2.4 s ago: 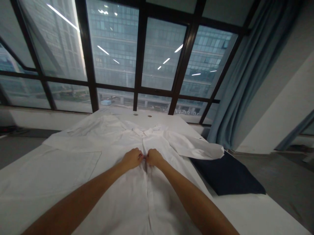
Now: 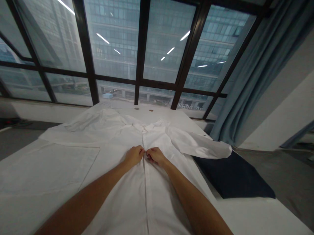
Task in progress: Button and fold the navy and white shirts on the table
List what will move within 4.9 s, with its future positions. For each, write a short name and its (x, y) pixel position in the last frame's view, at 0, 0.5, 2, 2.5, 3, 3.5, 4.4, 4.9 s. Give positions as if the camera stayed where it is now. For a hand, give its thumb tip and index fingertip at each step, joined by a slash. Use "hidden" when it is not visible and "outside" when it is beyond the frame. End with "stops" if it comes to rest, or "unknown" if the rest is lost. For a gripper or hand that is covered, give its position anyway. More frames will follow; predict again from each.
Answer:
left hand: (143, 150)/(143, 152) (140, 176)/(140, 181) (150, 173)/(142, 181) (146, 172)/(142, 181) (144, 172)/(143, 176) outside unknown
right hand: (147, 152)/(148, 156) (144, 180)/(151, 185) (145, 175)/(148, 177) (146, 176)/(145, 181) (149, 173)/(150, 181) outside (203, 146)/(200, 149) (180, 151)/(180, 153)

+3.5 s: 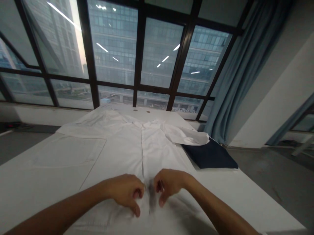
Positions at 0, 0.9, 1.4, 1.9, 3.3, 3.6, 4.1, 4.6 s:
white button-up shirt: (143, 158) (143, 158) (143, 151) (142, 149) (149, 147) (148, 150) (145, 149) (142, 157)
right hand: (160, 206)/(158, 194) (187, 134)/(186, 137) (171, 140)/(172, 142) (160, 133)/(153, 146) (171, 170)/(171, 167) (171, 167)/(168, 155) (163, 160)/(160, 152) (205, 128)/(204, 132)

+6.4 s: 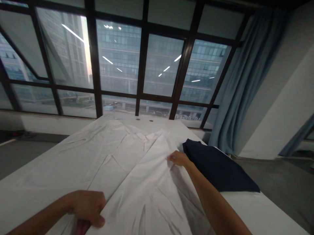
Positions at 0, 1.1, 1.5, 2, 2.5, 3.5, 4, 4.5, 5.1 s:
white button-up shirt: (143, 178) (144, 169) (142, 160) (143, 169) (143, 169) (145, 174) (157, 175) (153, 175) (146, 176)
right hand: (168, 157)/(170, 157) (162, 139)/(163, 139) (163, 126)/(165, 125) (151, 160)/(151, 153) (152, 163)/(153, 155) (189, 180)/(192, 183) (190, 179)/(190, 173) (179, 176)/(173, 167) (147, 200)/(147, 196)

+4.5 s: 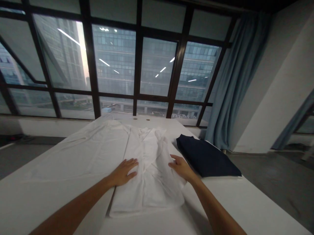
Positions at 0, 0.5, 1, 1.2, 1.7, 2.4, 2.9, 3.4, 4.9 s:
white button-up shirt: (148, 164) (142, 165) (140, 158) (141, 156) (141, 160) (141, 160) (142, 167) stops
right hand: (169, 163)/(165, 156) (141, 183)/(142, 181) (137, 183)/(137, 174) (136, 193)/(138, 179) (141, 177)/(142, 162) (139, 196)/(140, 171) (154, 137)/(151, 135) (147, 135)/(148, 133) (131, 150)/(133, 144)

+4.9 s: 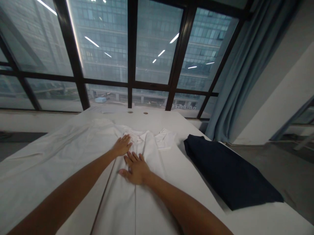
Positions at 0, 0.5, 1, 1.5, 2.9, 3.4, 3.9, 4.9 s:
white button-up shirt: (136, 184) (136, 184) (136, 184) (136, 184) (142, 159) (140, 166) (141, 179) (141, 179)
left hand: (131, 143)/(131, 138) (138, 165)/(135, 154) (143, 231)/(143, 195) outside (120, 136)/(119, 146) (127, 140)/(125, 145) (131, 183)/(135, 168) (133, 168)/(132, 156)
right hand: (120, 171)/(125, 156) (145, 161)/(149, 150) (144, 208)/(143, 182) outside/(150, 203) (169, 145)/(167, 156) (159, 147)/(158, 148) (161, 176)/(166, 166) (149, 181)/(155, 166)

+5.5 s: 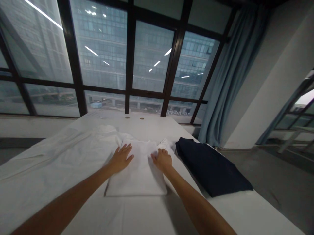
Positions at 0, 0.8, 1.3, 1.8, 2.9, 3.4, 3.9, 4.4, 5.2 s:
white button-up shirt: (139, 167) (142, 167) (184, 167) (216, 167) stops
white button-up shirt: (66, 166) (66, 166) (66, 166) (66, 166) (120, 186) (130, 183) (130, 183) (131, 179) (130, 182)
left hand: (133, 156)/(133, 148) (124, 178)/(127, 167) (123, 179)/(122, 169) (126, 185)/(125, 173) (142, 170)/(146, 168) (99, 166)/(98, 158) unknown
right hand: (152, 154)/(158, 151) (155, 146)/(157, 144) unknown

